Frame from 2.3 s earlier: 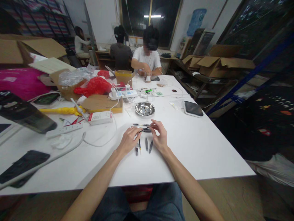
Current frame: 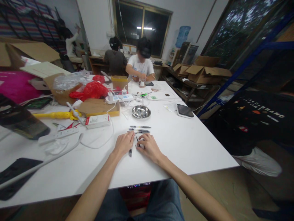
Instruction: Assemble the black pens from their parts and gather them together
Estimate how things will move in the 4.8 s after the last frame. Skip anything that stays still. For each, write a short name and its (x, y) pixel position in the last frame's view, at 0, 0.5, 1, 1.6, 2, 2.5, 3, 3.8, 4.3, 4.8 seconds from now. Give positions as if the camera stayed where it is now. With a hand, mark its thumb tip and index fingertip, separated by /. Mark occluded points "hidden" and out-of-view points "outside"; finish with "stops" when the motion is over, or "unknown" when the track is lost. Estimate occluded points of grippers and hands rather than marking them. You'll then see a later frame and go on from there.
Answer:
black pen grip section: (149, 147) (149, 147) (149, 147) (149, 147) (149, 147) (149, 147) (149, 147) (149, 147) (154, 136) (148, 131)
left hand: (134, 135)/(134, 137) (134, 136)/(134, 136) (135, 134)/(135, 136) (136, 135)/(135, 139) (137, 135)/(135, 139) (136, 138)/(139, 136) (138, 139)/(140, 139) (136, 136)/(137, 137) (136, 136)/(137, 138) (138, 136)/(139, 137)
right hand: (137, 148)/(137, 146) (139, 149)/(139, 148) (144, 130)/(145, 132) (142, 131)/(141, 132) (142, 133)/(141, 133) (141, 135)/(140, 134) (139, 136)/(140, 137) (149, 152)/(150, 135) (154, 139)/(152, 133) (150, 124)/(146, 130)

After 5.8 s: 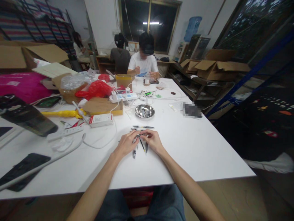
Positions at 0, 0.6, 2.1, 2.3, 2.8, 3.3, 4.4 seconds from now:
clear and black pen barrel: (136, 136) (141, 132) (140, 136) (141, 135) (143, 133) (146, 132) (140, 134)
left hand: (137, 138)/(141, 134) (134, 139)/(142, 129) (139, 135)/(139, 135) (140, 135)/(140, 134) (136, 132)/(137, 128) (137, 133)/(136, 134) (135, 134)/(136, 133)
right hand: (140, 136)/(140, 134) (146, 129)/(147, 134) (143, 134)/(141, 137) (143, 133)/(141, 136) (144, 132)/(143, 131) (145, 131)/(143, 132) (145, 136)/(144, 134)

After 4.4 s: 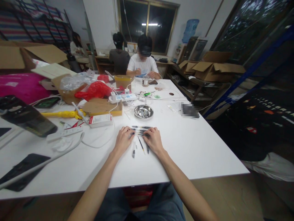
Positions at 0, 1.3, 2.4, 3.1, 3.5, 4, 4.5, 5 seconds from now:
clear and black pen barrel: (134, 152) (129, 149) (133, 140) (135, 139) (135, 140) (135, 136) (134, 136) (131, 135)
thin black ink refill: (141, 144) hidden hidden (145, 137) (148, 131) (144, 130) (139, 134) hidden
left hand: (134, 135)/(135, 134) (133, 140)/(130, 143) (135, 140)/(135, 140) (139, 137)/(139, 137) (139, 139)/(141, 138) (137, 136)/(138, 136) (136, 137)/(138, 138) (131, 134)/(133, 136)
right hand: (144, 136)/(143, 134) (138, 142)/(141, 141) (140, 138)/(141, 137) (146, 131)/(146, 133) (151, 127)/(150, 128) (148, 127)/(148, 129) (137, 134)/(139, 141) (135, 151)/(135, 146)

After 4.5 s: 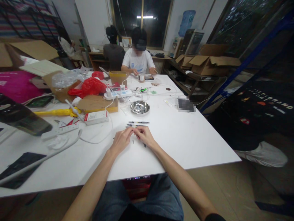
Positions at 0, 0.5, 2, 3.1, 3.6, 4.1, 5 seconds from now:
black pen grip section: (145, 144) (145, 144) (145, 144) (143, 145) (139, 128) (139, 131) (145, 127)
small metal spring: (133, 141) (133, 141) (135, 132) hidden hidden hidden hidden
right hand: (133, 129)/(135, 136) (131, 145)/(132, 141) (134, 132)/(135, 133) (140, 141)/(141, 142) (140, 126)/(138, 126) (142, 131)/(136, 128) (144, 124)/(143, 124)

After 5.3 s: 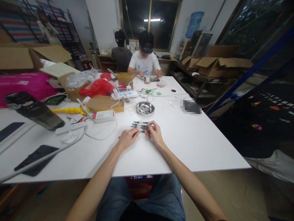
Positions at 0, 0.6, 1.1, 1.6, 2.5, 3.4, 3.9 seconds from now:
black pen grip section: (148, 127) (143, 129) (143, 133) (143, 134) (144, 131) (145, 132) (144, 134)
left hand: (139, 132)/(139, 135) (139, 133)/(141, 126) (137, 135)/(141, 124) (137, 136)/(142, 124) (135, 137)/(141, 122) (138, 133)/(139, 134) (142, 136)/(141, 136)
right hand: (148, 124)/(148, 126) (145, 127)/(144, 127) (140, 134)/(138, 132) (140, 135)/(139, 134) (144, 128)/(143, 131) (144, 128)/(145, 134) (143, 130)/(145, 137)

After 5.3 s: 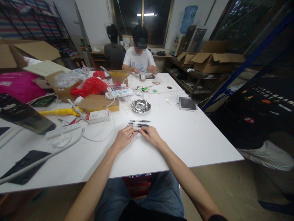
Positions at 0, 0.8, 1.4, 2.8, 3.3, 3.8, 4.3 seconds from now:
left hand: (137, 133)/(138, 132) (137, 132)/(136, 134) (137, 134)/(137, 123) (138, 130)/(137, 119) (133, 124)/(132, 114) (131, 122)/(132, 114) (136, 131)/(138, 127)
right hand: (139, 130)/(141, 135) (139, 130)/(141, 136) (144, 124)/(145, 117) (142, 129)/(142, 119) (142, 128)/(142, 118) (143, 128)/(140, 119) (141, 129)/(141, 122)

